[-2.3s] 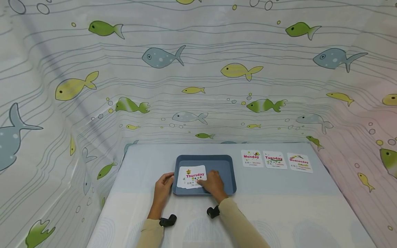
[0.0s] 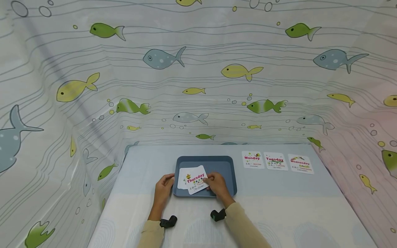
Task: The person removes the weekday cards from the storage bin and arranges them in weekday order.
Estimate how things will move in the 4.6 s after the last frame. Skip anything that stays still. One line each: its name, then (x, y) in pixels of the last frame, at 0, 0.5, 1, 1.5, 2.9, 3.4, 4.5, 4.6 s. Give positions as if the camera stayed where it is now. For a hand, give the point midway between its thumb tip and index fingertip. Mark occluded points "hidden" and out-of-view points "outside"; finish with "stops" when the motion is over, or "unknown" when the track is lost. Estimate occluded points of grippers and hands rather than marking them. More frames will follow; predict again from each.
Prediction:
white Thursday card: (196, 180) (198, 176) (206, 172) (221, 173) (256, 181) (259, 185) stops
right hand: (201, 179) (204, 178) (212, 175) (227, 176) (262, 185) (265, 189) stops

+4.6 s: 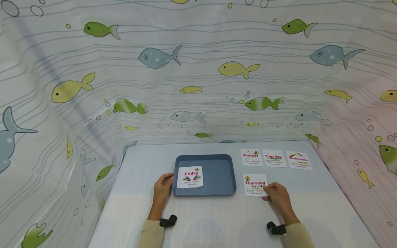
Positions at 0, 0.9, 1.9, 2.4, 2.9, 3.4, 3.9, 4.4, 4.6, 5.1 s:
right hand: (263, 189) (264, 191) (264, 194) (264, 195) (265, 194) (266, 193) (267, 192) (262, 188) (258, 185) (245, 182)

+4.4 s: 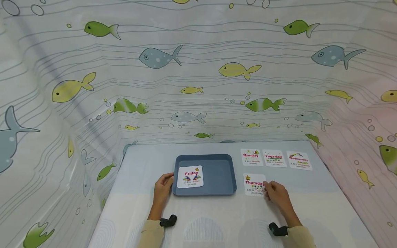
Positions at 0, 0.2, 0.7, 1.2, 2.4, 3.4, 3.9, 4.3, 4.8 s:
right hand: (262, 188) (258, 185) (245, 182) (234, 179) (212, 179) (204, 181) (202, 181) stops

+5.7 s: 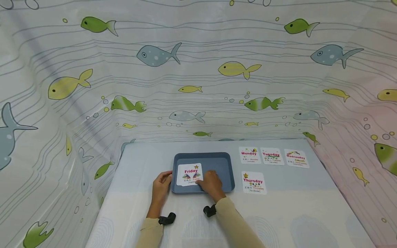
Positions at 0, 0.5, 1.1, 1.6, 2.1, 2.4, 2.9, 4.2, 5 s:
white Friday card: (190, 174) (191, 174) (191, 173) (193, 172) (197, 171) (200, 168) (209, 165) (226, 168) (236, 170)
right hand: (198, 181) (197, 182) (197, 183) (198, 183) (200, 180) (203, 177) (213, 172) (232, 174) (242, 175)

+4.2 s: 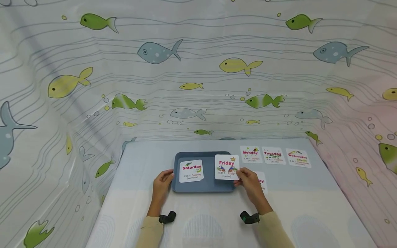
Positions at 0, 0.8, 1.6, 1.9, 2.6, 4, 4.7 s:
white Friday card: (227, 167) (237, 169) (249, 173) (257, 174) (268, 177) (280, 180) (282, 181)
right hand: (233, 173) (243, 174) (256, 177) (264, 178) (275, 182) (290, 184) (292, 184)

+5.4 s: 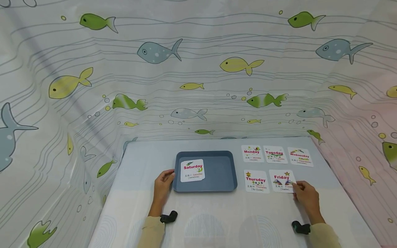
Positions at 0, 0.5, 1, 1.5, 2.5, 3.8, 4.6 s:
right hand: (294, 186) (294, 186) (294, 188) (294, 188) (296, 185) (261, 175) (224, 170)

